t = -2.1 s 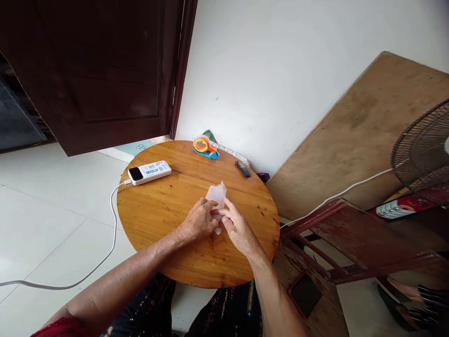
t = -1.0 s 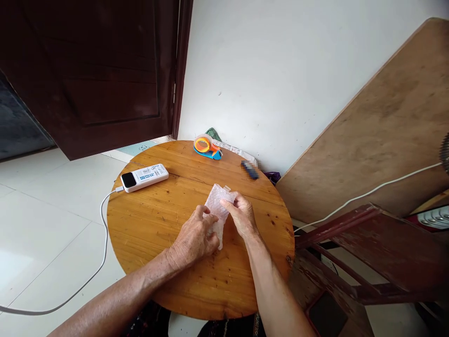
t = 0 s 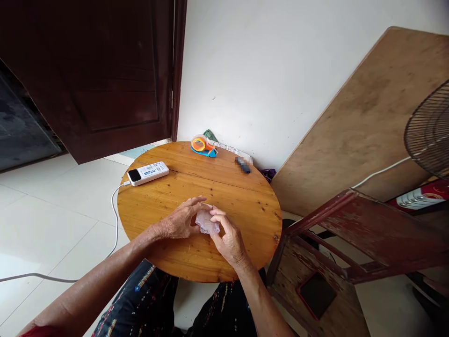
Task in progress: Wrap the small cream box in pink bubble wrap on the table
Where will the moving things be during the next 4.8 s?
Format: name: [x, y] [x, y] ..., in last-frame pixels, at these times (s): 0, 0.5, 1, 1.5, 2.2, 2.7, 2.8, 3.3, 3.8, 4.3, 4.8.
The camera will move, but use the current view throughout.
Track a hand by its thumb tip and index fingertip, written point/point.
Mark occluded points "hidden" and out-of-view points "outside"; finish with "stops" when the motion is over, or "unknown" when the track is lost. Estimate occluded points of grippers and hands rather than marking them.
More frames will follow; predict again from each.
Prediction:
pink bubble wrap sheet: [207, 221] [209, 211] [210, 207] [210, 205] [209, 205] [207, 207] [207, 207] [208, 206] [208, 204] stops
small cream box: hidden [208, 217] [211, 211] [211, 210] [209, 206] stops
left hand: [201, 226]/[212, 209] [207, 208]/[200, 212] [209, 210]/[207, 190] [208, 207]/[206, 189] [207, 202]/[206, 188] [207, 202]/[204, 187] [209, 204]/[205, 187] [209, 202]/[207, 186] [207, 202]/[205, 184] [196, 197]/[198, 192] [205, 207]/[208, 202]
right hand: [214, 226]/[209, 223] [214, 204]/[214, 207] [213, 195]/[211, 195] [212, 195]/[210, 200] [211, 196]/[210, 201] [212, 206]/[205, 201] [212, 208]/[206, 201] [214, 206]/[212, 202] [213, 210]/[212, 195] [224, 194]/[223, 196] [211, 185]/[214, 195]

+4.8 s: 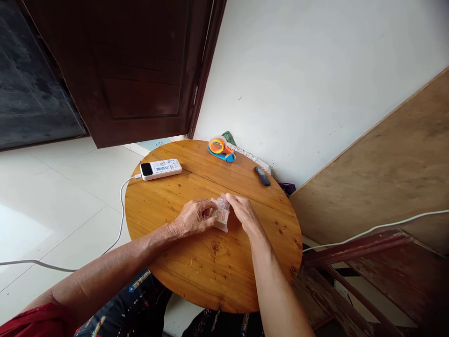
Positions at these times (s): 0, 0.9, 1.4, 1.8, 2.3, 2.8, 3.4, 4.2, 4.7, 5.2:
left hand: [215, 218]/[218, 212] [218, 217]/[220, 214] [214, 219]/[220, 215] [218, 219]/[222, 217] [216, 220]/[221, 218] [215, 220]/[221, 216] [208, 205]/[210, 204] [210, 213]/[214, 213] stops
right hand: [225, 194]/[226, 205] [224, 216]/[222, 221] [229, 212]/[230, 221] [224, 217]/[224, 218] [221, 207]/[222, 207] [222, 205]/[222, 207] [230, 209]/[230, 208] [221, 220]/[222, 216] [222, 220]/[224, 217] [226, 210]/[227, 214]

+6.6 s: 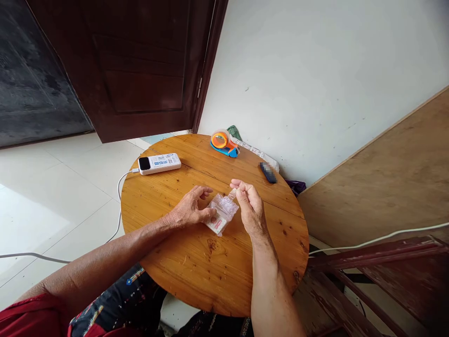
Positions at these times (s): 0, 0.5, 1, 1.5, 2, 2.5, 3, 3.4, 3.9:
pink bubble wrap sheet: [221, 213] [215, 219] [207, 223] [214, 204] [214, 205] [215, 208] [216, 205] [215, 201] [211, 200]
left hand: [215, 211]/[213, 193] [220, 210]/[212, 210] [215, 194]/[207, 203] [203, 182]/[200, 187] [201, 185]/[191, 179] [212, 198]/[204, 198] [198, 192]/[194, 176] [192, 182]/[189, 170] [194, 205]/[205, 181]
right hand: [238, 189]/[235, 192] [242, 187]/[243, 189] [209, 202]/[218, 205] [237, 188]/[236, 196] [235, 189]/[232, 192] [235, 188]/[232, 193] [234, 194]/[237, 191] [245, 194]/[248, 188] [221, 196]/[213, 194]

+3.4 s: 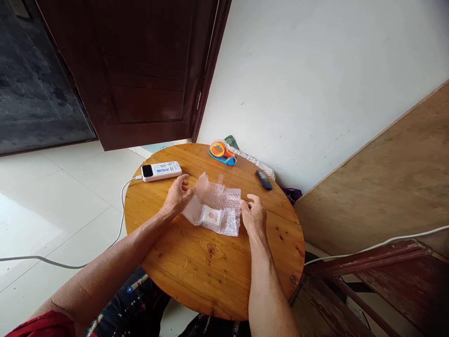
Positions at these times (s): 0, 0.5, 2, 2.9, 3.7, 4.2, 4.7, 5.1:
pink bubble wrap sheet: [214, 207] [210, 205] [210, 221] [210, 222] stops
small cream box: [212, 216] [212, 216] [264, 232] [266, 232] [255, 226] [219, 213] [211, 216] [211, 216]
left hand: [193, 188]/[189, 177] [195, 210]/[204, 188] [216, 262]/[221, 225] [213, 262]/[222, 225] [214, 271]/[225, 241] [201, 240]/[207, 231] [197, 243]/[201, 230] [192, 247]/[199, 232]
right hand: [242, 200]/[245, 195] [220, 202]/[212, 200] [265, 236]/[273, 226] [228, 219]/[227, 214] [250, 227]/[253, 218] [216, 218]/[218, 208] [209, 224]/[211, 210] [210, 225]/[211, 210]

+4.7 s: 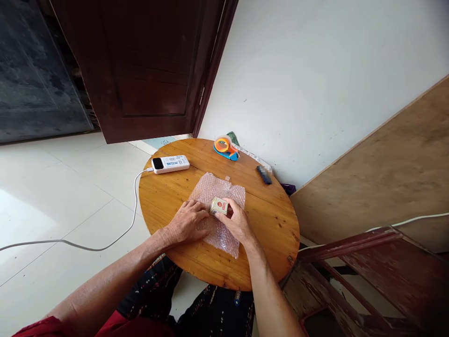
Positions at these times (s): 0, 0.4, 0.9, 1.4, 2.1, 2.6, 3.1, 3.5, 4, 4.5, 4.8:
pink bubble wrap sheet: [217, 213] [216, 214] [217, 210] [223, 200] [223, 202] [223, 202] [221, 199] [220, 198] [226, 196] [232, 206] [231, 206]
left hand: [207, 231]/[210, 220] [203, 234]/[209, 221] [198, 228]/[200, 231] [215, 214]/[216, 206] [221, 208]/[217, 209] [221, 209]/[217, 207] [210, 199]/[209, 194] [200, 199]/[192, 189] [211, 200]/[211, 200] [217, 213]/[218, 219] [220, 214]/[223, 210]
right hand: [218, 214]/[219, 201] [218, 215]/[219, 202] [223, 244]/[224, 226] [232, 212]/[230, 216] [230, 209]/[230, 214] [238, 208]/[236, 205] [218, 218]/[216, 209] [216, 215]/[214, 207] [216, 213]/[214, 202] [249, 224]/[259, 215] [236, 215]/[249, 206]

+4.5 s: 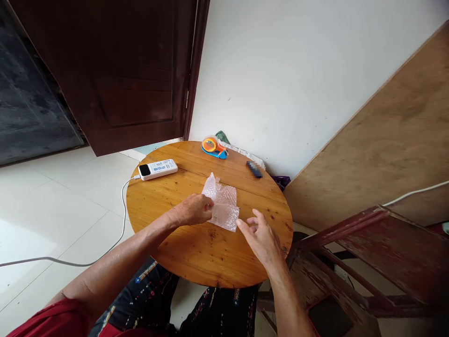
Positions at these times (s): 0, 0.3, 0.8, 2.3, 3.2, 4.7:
pink bubble wrap sheet: [221, 203] [222, 203] [216, 197] [219, 205] [218, 199] [214, 209]
left hand: [207, 211]/[208, 217] [211, 212]/[214, 208] [214, 212]/[214, 213] [213, 218]/[221, 191] [212, 215]/[215, 206] [214, 212]/[213, 204]
right hand: [239, 219]/[250, 208] [227, 211]/[240, 201] [219, 207]/[220, 196] [224, 191]/[224, 189] [222, 189]/[225, 193] [217, 196]/[216, 201]

